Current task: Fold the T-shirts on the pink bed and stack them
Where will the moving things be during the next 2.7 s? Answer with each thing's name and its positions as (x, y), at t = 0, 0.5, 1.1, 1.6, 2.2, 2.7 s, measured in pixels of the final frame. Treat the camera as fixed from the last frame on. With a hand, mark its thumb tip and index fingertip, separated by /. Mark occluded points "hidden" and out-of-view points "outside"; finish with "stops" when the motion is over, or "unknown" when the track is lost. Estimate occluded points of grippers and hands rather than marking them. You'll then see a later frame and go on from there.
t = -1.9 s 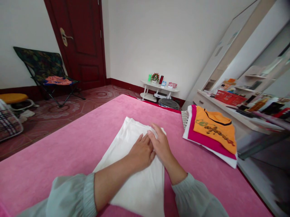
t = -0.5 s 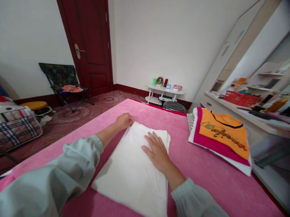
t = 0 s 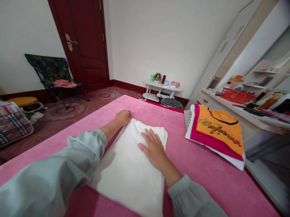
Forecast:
left hand: (129, 118)/(131, 117) (144, 137)/(146, 129) (139, 140)/(134, 128) unknown
right hand: (139, 144)/(142, 133) (142, 141)/(148, 130) (149, 138)/(160, 131) (156, 141)/(151, 140) (170, 133)/(166, 131) (167, 133)/(165, 135)

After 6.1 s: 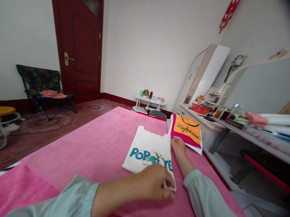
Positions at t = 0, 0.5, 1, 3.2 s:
white Popeye T-shirt: (150, 154) (151, 156) (151, 156) (185, 126)
left hand: (171, 194)/(176, 190) (134, 139)/(135, 140) (137, 146)/(132, 147) (146, 142)/(148, 143)
right hand: (170, 139)/(169, 136) (176, 147)/(175, 145) unknown

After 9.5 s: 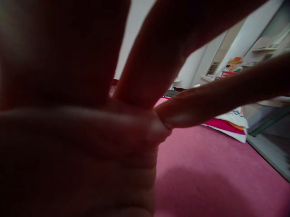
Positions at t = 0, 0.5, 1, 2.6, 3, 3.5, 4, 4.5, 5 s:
white Popeye T-shirt: (233, 116) (233, 116) (233, 116) (145, 125) (146, 129) (160, 103) (158, 127) (157, 141) (157, 129)

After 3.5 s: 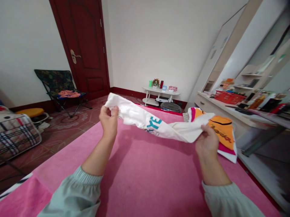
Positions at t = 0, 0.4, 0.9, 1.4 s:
white Popeye T-shirt: (154, 124) (150, 146) (150, 157) (151, 145)
left hand: (118, 109)/(116, 107) (94, 126)/(90, 128) (129, 141)/(130, 126) (131, 118)/(128, 115)

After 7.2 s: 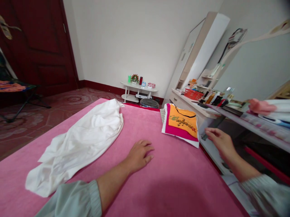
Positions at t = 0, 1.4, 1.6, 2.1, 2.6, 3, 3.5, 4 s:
orange T-shirt with black trim: (183, 121) (130, 173) (128, 172) (149, 145) (143, 175) (118, 122) (95, 118) (95, 118)
magenta T-shirt: (179, 132) (179, 132) (179, 132) (179, 132) (179, 132) (179, 132) (178, 123) (176, 116)
left hand: (153, 157)/(156, 149) (128, 186)/(132, 158) (115, 178)/(120, 156) (59, 114)/(68, 109) (101, 200)/(114, 168) (79, 133)/(83, 128) (98, 144)/(98, 134) (97, 142)/(96, 133)

